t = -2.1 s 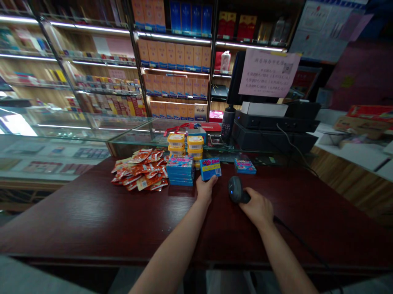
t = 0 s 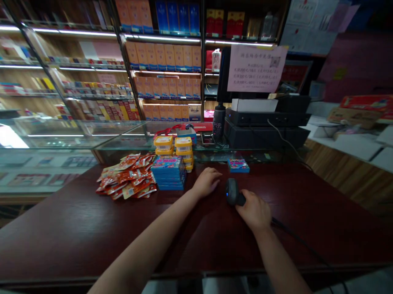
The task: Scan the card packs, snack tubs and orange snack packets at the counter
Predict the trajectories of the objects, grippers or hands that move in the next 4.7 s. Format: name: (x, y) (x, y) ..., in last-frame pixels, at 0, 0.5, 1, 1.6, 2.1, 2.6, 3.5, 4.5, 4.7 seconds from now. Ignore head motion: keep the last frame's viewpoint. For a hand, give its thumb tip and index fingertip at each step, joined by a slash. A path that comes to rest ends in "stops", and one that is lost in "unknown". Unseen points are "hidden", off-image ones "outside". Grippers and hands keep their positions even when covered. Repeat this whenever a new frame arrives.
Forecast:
handheld barcode scanner: (234, 194) (234, 193) (233, 193) (233, 193) (235, 192) (238, 192) (226, 191) (228, 194) (228, 194)
blue card pack: (238, 163) (238, 163) (239, 162) (219, 161) (200, 171) (200, 171) (201, 172) (168, 164) (169, 163)
left hand: (219, 181)/(224, 177) (231, 174)/(238, 167) (234, 174)/(239, 167) (216, 168)/(216, 167) (207, 179)/(201, 176) (206, 178)/(202, 176) (208, 180)/(203, 176) (163, 172)/(167, 166) (164, 170)/(167, 165)
right hand: (240, 200)/(240, 196) (240, 200)/(240, 195) (239, 200)/(239, 195) (240, 201)/(240, 195) (239, 201)/(241, 197) (230, 204)/(232, 197) (232, 200)/(231, 190) (234, 202)/(233, 194) (234, 201)/(233, 194)

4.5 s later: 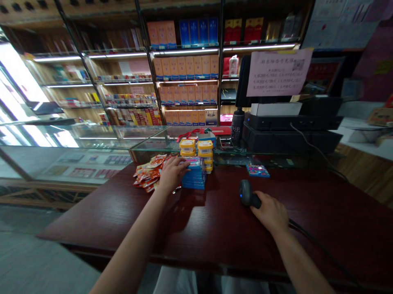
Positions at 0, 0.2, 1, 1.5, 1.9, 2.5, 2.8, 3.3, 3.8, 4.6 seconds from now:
handheld barcode scanner: (248, 194) (248, 194) (252, 193) (252, 192) (252, 193) (253, 192) (252, 193) (256, 189) (256, 193) (251, 193)
blue card pack: (258, 171) (258, 171) (258, 171) (258, 171) (240, 171) (234, 167) (227, 174) (221, 174) (221, 174) (225, 175)
left hand: (189, 169)/(192, 164) (190, 168)/(192, 164) (233, 182)/(239, 177) (249, 177)/(257, 172) (239, 173)/(234, 175) (239, 170)/(229, 169) (222, 174)/(227, 173) (224, 175)/(219, 172) (224, 175)/(220, 171) (228, 178)/(222, 174)

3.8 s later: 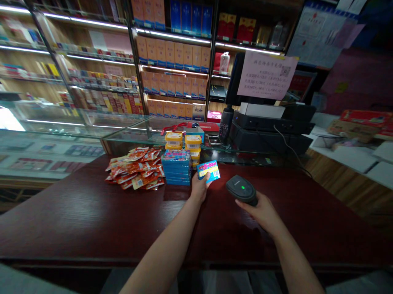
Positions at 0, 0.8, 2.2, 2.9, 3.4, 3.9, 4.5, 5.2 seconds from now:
handheld barcode scanner: (242, 190) (236, 191) (236, 191) (235, 193) stops
blue card pack: (208, 171) (212, 172) (180, 154) (176, 155) (176, 155) (177, 156) (211, 172) (208, 168)
left hand: (211, 173)/(207, 168) (215, 175)/(209, 171) (185, 163)/(186, 155) (184, 194)/(186, 177) (179, 195)/(186, 182) (181, 165)/(184, 163) (205, 178)/(197, 179) (210, 176)/(204, 173)

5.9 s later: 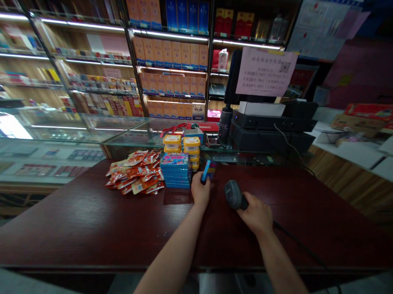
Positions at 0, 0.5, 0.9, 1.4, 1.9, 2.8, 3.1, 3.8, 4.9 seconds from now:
handheld barcode scanner: (235, 195) (237, 195) (241, 194) (241, 194) (241, 197) (239, 195) (240, 191) (243, 193) (240, 197)
blue card pack: (175, 159) (175, 159) (175, 159) (175, 159) (175, 159) (216, 169) (208, 170) (209, 170) (233, 165)
blue card pack: (208, 171) (212, 182) (222, 175) (231, 166) (232, 168) (232, 168) (232, 168) (232, 168) hidden
left hand: (208, 178)/(208, 175) (217, 192)/(208, 182) (216, 183)/(216, 179) (223, 172)/(224, 169) (191, 171)/(194, 158) (212, 173)/(208, 174) (208, 177)/(202, 175) (208, 177)/(203, 175) (231, 171)/(233, 170)
right hand: (240, 204)/(241, 200) (241, 203)/(243, 199) (246, 201)/(248, 201) (247, 201)/(247, 200) (246, 202)/(246, 204) (245, 203)/(244, 198) (239, 200)/(241, 195) (239, 201)/(241, 195) (247, 205)/(245, 201)

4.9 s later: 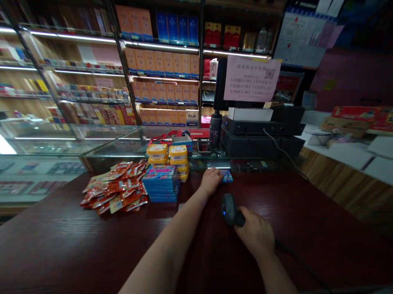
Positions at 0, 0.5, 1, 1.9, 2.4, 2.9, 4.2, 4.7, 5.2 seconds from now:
blue card pack: (160, 172) (160, 172) (160, 172) (165, 179) (195, 188) (193, 188) (198, 179) (222, 171) (220, 171)
left hand: (222, 181)/(224, 179) (215, 179)/(216, 177) (213, 183)/(216, 178) (160, 194)/(168, 183) (190, 192)/(189, 190) (192, 193)/(189, 190) (199, 187)/(195, 182) (220, 176)/(222, 177) (215, 177)/(215, 176)
right hand: (239, 219)/(236, 214) (239, 220)/(237, 213) (239, 221)/(237, 214) (237, 223)/(237, 219) (237, 221)/(236, 215) (223, 221)/(226, 211) (239, 225)/(237, 216) stops

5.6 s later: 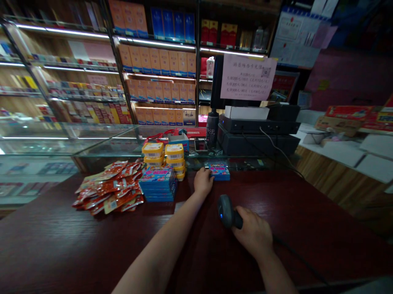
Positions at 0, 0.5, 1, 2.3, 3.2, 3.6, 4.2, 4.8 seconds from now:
handheld barcode scanner: (228, 213) (229, 215) (230, 216) (224, 206) (224, 217) stops
blue card pack: (157, 174) (157, 174) (172, 182) (191, 185) (194, 186) (210, 174) (220, 168) (218, 167)
left hand: (213, 177)/(213, 174) (183, 191)/(178, 174) (165, 194)/(173, 190) (190, 191)/(186, 189) (194, 194)/(188, 189) (204, 180)/(204, 177) (219, 178)/(216, 168) (216, 175)/(213, 169)
right hand: (237, 223)/(234, 215) (237, 225)/(235, 216) (236, 224)/(236, 216) (220, 219)/(221, 209) (234, 228)/(229, 214) stops

